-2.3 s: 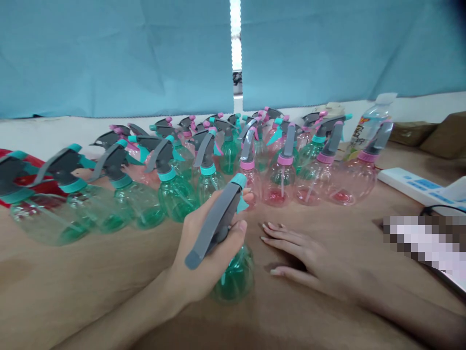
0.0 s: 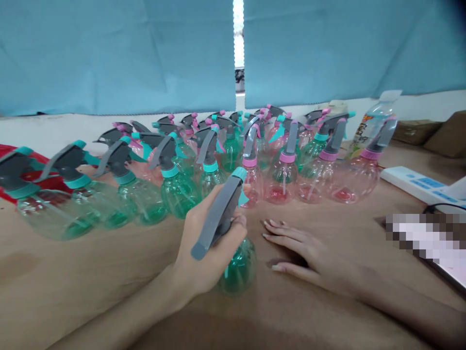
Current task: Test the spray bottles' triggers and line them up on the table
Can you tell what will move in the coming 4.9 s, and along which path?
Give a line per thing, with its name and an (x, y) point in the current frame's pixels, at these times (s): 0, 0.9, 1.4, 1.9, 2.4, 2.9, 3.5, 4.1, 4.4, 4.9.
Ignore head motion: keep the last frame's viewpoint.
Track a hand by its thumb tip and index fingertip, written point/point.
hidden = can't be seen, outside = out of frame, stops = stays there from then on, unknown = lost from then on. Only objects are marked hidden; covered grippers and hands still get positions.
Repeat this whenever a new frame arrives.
left hand: (239, 216)/(241, 213) (243, 216)/(249, 202) (242, 215)/(247, 206) (242, 216)/(248, 205) (242, 225)/(253, 205) (240, 225)/(234, 224) (242, 219)/(248, 208) (242, 221)/(248, 208) (241, 220)/(247, 214) (242, 220)/(250, 211)

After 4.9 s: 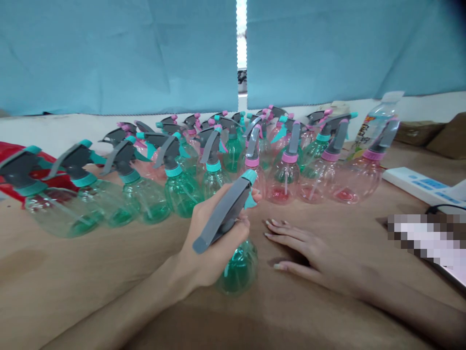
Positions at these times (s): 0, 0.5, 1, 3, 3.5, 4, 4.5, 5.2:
green spray bottle with grey trigger head: (234, 242) (234, 242) (237, 242) outside outside (3, 229) outside (2, 221)
green spray bottle with grey trigger head: (52, 200) (52, 200) (52, 200) (52, 200) (61, 217) (57, 219) (34, 276) (50, 270)
left hand: (245, 218)/(253, 209) (243, 219)/(248, 217) (245, 217)/(246, 215) outside unknown

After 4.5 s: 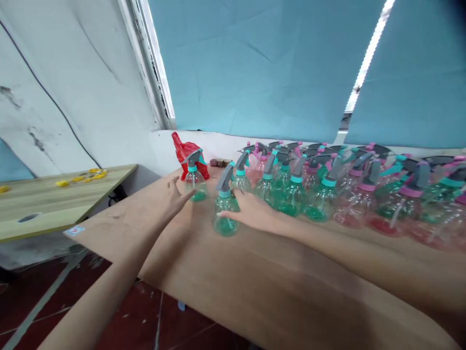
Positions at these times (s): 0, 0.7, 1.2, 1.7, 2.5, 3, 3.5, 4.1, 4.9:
green spray bottle with grey trigger head: (225, 207) (227, 207) (235, 211) (317, 251) (354, 233) (354, 232) (353, 231) (344, 231) (346, 230)
right hand: (220, 215)/(227, 189) (223, 213)/(232, 190) (231, 220)/(238, 195) (323, 272)/(315, 238) (360, 257)/(343, 229) stops

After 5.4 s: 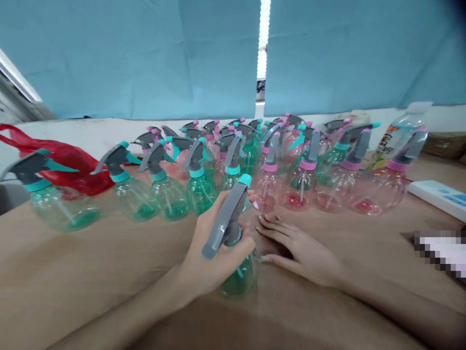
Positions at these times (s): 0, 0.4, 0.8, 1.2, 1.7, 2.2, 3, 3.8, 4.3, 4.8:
left hand: (247, 232)/(252, 203) (245, 234)/(248, 219) (244, 232)/(250, 204) (246, 226)/(252, 190) (248, 226)/(253, 192) (248, 225)/(253, 191) (247, 223)/(251, 191) (246, 233)/(247, 220) (244, 233)/(252, 202) (247, 230)/(256, 198)

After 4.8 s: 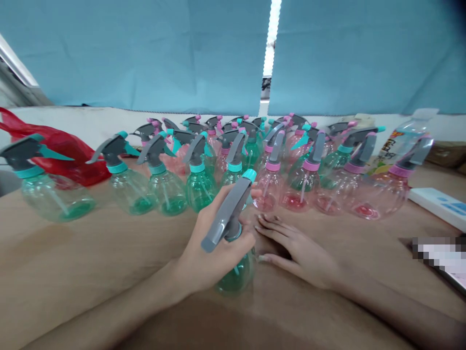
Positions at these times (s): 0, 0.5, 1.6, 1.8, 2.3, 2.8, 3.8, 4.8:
left hand: (247, 229)/(258, 196) (246, 229)/(257, 201) (245, 226)/(252, 202) (244, 224)/(252, 207) (244, 222)/(247, 216) (244, 223)/(250, 212) (243, 229)/(248, 216) (256, 234)/(235, 183)

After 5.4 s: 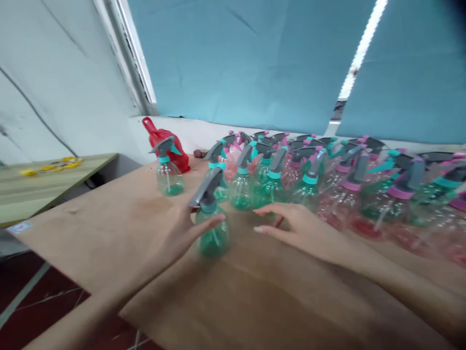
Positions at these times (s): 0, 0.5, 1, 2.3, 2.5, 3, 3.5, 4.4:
green spray bottle with grey trigger head: (211, 220) (180, 189) (188, 182) (191, 171) stops
green spray bottle with grey trigger head: (216, 171) (216, 171) (213, 180) (224, 226) (258, 263) (370, 281) (361, 256) (366, 247)
left hand: (222, 215)/(215, 204) (188, 182)/(185, 170) (195, 175)/(191, 167) (204, 211)/(212, 198) (269, 259)/(262, 210) (415, 254)/(388, 211) (381, 227)/(383, 213) (376, 227)/(390, 226)
right hand: (259, 229)/(256, 214) (204, 189)/(218, 170) (200, 183)/(223, 163) (213, 243)/(223, 205) (254, 282)/(258, 236) (376, 311)/(360, 260) (380, 304)/(356, 254) (373, 295)/(354, 255)

